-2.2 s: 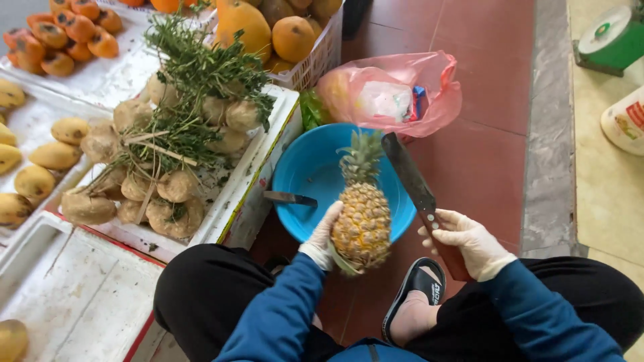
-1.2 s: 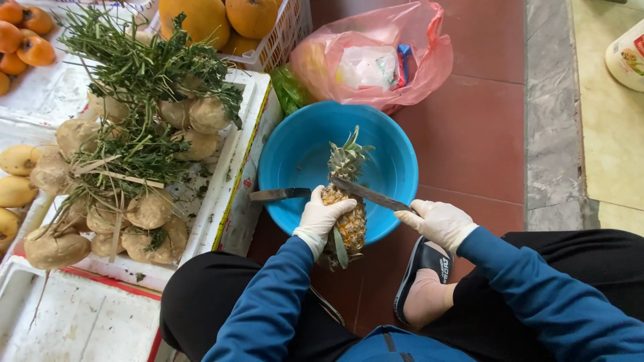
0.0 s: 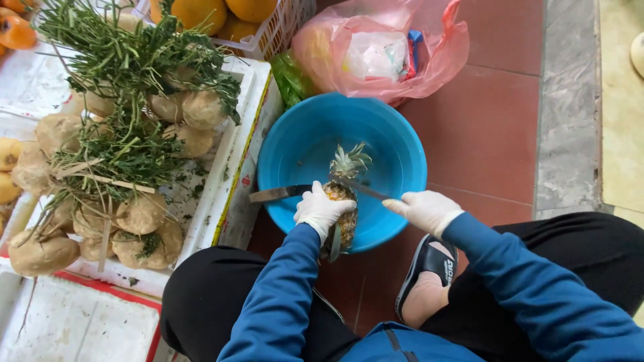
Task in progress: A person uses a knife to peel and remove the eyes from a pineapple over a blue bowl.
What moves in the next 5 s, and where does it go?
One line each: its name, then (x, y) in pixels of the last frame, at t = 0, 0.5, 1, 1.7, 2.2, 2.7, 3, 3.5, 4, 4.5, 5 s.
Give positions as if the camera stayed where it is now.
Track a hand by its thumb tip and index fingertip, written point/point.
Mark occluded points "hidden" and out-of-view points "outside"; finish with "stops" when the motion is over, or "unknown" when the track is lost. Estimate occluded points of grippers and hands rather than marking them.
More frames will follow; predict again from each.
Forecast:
pineapple: (341, 209) (336, 210) (339, 205) (344, 211) (341, 219) (342, 225) (338, 223) (351, 223) (351, 213) (343, 222) (342, 234)
large knife with red handle: (378, 195) (362, 187) (377, 191) (388, 178) (392, 205) (354, 192) (360, 178) (375, 187) (385, 176) (396, 195) (360, 187)
left hand: (361, 203)/(315, 184) (356, 206)/(313, 187) (353, 215)/(318, 185) (360, 220)/(324, 190) (347, 204)/(332, 199) (350, 209)/(336, 208) (348, 212)/(329, 205) (364, 200)/(323, 186) (317, 187)/(346, 182) (343, 195)/(329, 194) (358, 212)/(336, 206)
right hand: (383, 192)/(406, 211) (358, 191)/(381, 201) (385, 192)/(409, 204) (387, 177)/(410, 202) (400, 213)/(418, 222) (352, 191)/(371, 204) (356, 175)/(368, 201) (356, 199)/(360, 206) (380, 199)/(383, 204) (403, 206)/(424, 207) (357, 190)/(383, 200)

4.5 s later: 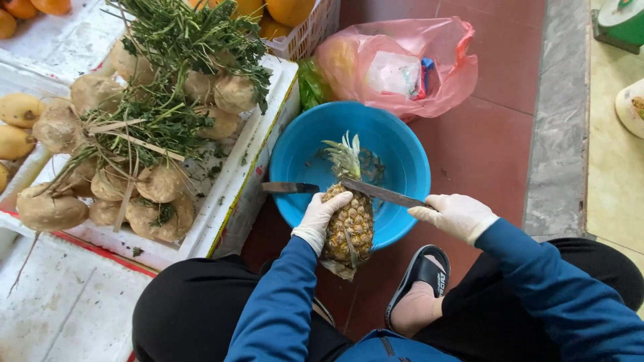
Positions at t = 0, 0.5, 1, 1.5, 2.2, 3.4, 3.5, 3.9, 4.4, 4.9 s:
large knife with red handle: (402, 200) (367, 190) (382, 203) (361, 185) (374, 191) (404, 196) (399, 196) (367, 189) (382, 197) (359, 179)
left hand: (353, 194)/(337, 194) (366, 212)/(342, 206) (364, 209)/(328, 196) (363, 208)/(334, 198) (370, 189)/(335, 185) (357, 202)/(345, 194) (358, 204)/(343, 197) (358, 209)/(343, 206) (354, 207)/(319, 194) (361, 214)/(326, 194)
right hand: (410, 210)/(427, 215) (365, 192)/(387, 206) (418, 226)/(406, 216) (359, 185)/(383, 200) (372, 205)/(371, 212) (415, 205)/(433, 205) (411, 203)/(430, 207) (371, 195)/(393, 203) (393, 204)/(415, 210) (354, 180)/(381, 188)

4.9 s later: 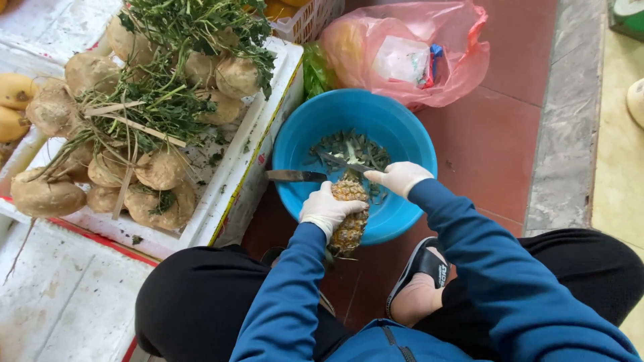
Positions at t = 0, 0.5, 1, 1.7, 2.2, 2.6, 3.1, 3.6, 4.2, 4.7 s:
pineapple: (347, 212) (346, 205) (350, 199) (355, 207) (352, 204) (344, 198) (355, 194) (354, 170) (341, 161) (326, 172)
large knife with red handle: (366, 170) (391, 180) (374, 166) (408, 184) (392, 146) (401, 186) (389, 198) (380, 192) (380, 192) (380, 202)
left hand: (368, 205)/(331, 184) (365, 210)/(333, 188) (360, 211)/(335, 178) (372, 212)/(338, 175) (365, 219)/(337, 176) (365, 208)/(329, 169) (375, 202)/(337, 162) (371, 179)/(331, 148) (360, 174)/(315, 137) (332, 153)/(292, 145)
right hand: (361, 171)/(387, 179) (401, 182)/(427, 209) (374, 162)/(395, 194) (418, 186)/(432, 218) (404, 155)/(405, 188) (400, 189)/(414, 215) (403, 201)/(415, 200) (454, 167)/(452, 168) (387, 165)/(393, 146) (384, 217)/(386, 213)

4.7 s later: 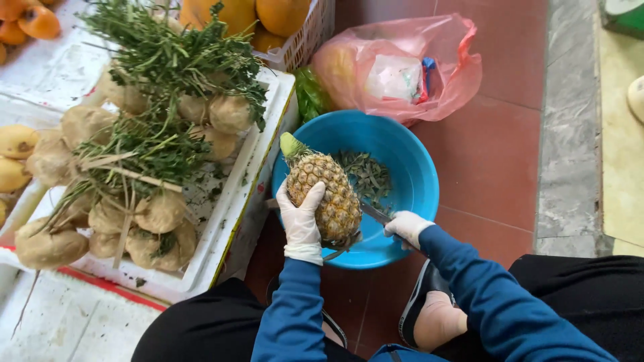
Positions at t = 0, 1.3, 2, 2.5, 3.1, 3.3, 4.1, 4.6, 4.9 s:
pineapple: (324, 197) (372, 183) (376, 201) (376, 224) (374, 231) (368, 229) (367, 222) (366, 218) (364, 215)
large knife with red handle: (382, 218) (402, 129) (401, 159) (402, 201) (421, 221) (419, 228) (406, 246) (397, 234) (394, 231)
blue plastic bowl: (355, 189) (355, 189) (378, 219) stops
left hand: (328, 179)/(289, 172) (381, 228)/(355, 212) (393, 240)/(383, 251) (377, 226)/(380, 245) (385, 238)/(383, 254) (383, 246)/(374, 251) (379, 253)/(341, 231) (373, 248)/(340, 228) (372, 245)/(339, 222)
right hand: (387, 233)/(389, 229) (381, 171)/(400, 138) (385, 194)/(404, 164) (392, 238)/(407, 203) (415, 231)/(411, 233) (421, 240)/(422, 251) (406, 250)/(425, 255) (392, 238)/(412, 244) (389, 234)/(410, 243)

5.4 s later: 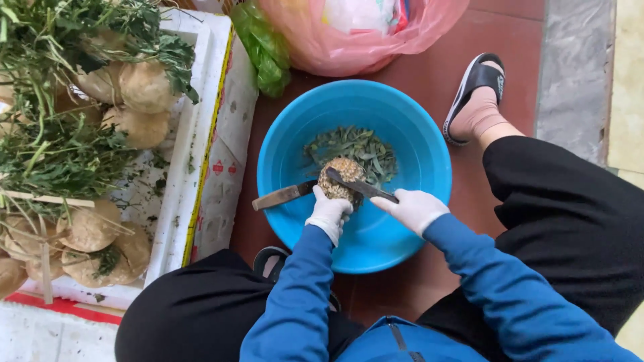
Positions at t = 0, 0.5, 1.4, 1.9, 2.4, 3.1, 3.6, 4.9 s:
large knife with red handle: (374, 192) (370, 197) (359, 180) (357, 175) (362, 174) (354, 166) (375, 195) (369, 183)
right hand: (367, 194)/(394, 205) (373, 203)/(396, 214) (353, 183)/(377, 200) (356, 177)/(381, 196) (360, 177)/(388, 194) (356, 172)/(381, 198) (370, 204)/(400, 207) (367, 189)/(393, 204)

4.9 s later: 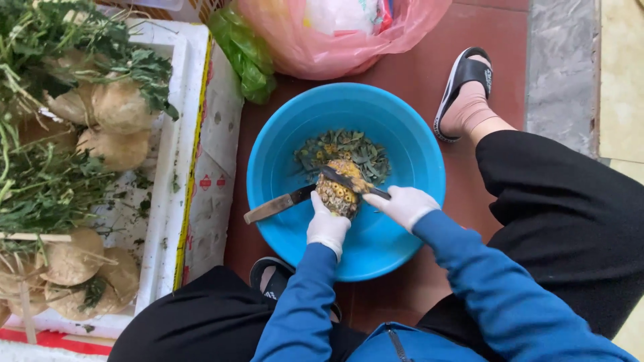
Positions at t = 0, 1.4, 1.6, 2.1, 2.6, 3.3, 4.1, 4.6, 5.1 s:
pineapple: (339, 187) (350, 186) (351, 184) (352, 190) (346, 192) (345, 195) (347, 194) (351, 186) (351, 187)
large knife with red handle: (366, 188) (387, 217) (386, 210) (360, 187) (362, 181) (369, 181) (374, 179) (391, 211) (368, 182)
left hand: (344, 227)/(312, 193) (348, 223)/(318, 193) (348, 222)/(320, 192) (345, 226)/(323, 194) (342, 231)/(318, 197) (337, 237)/(315, 199) (348, 209)/(350, 214) (358, 208)/(342, 205) (364, 206)/(333, 205)
right hand: (364, 196)/(392, 208) (391, 227)/(415, 232) (387, 219)/(413, 220) (360, 192)/(387, 203) (356, 185)/(385, 199) (368, 179)/(393, 205) (376, 182)/(389, 215) (397, 219)/(420, 227) (364, 186)/(390, 201)

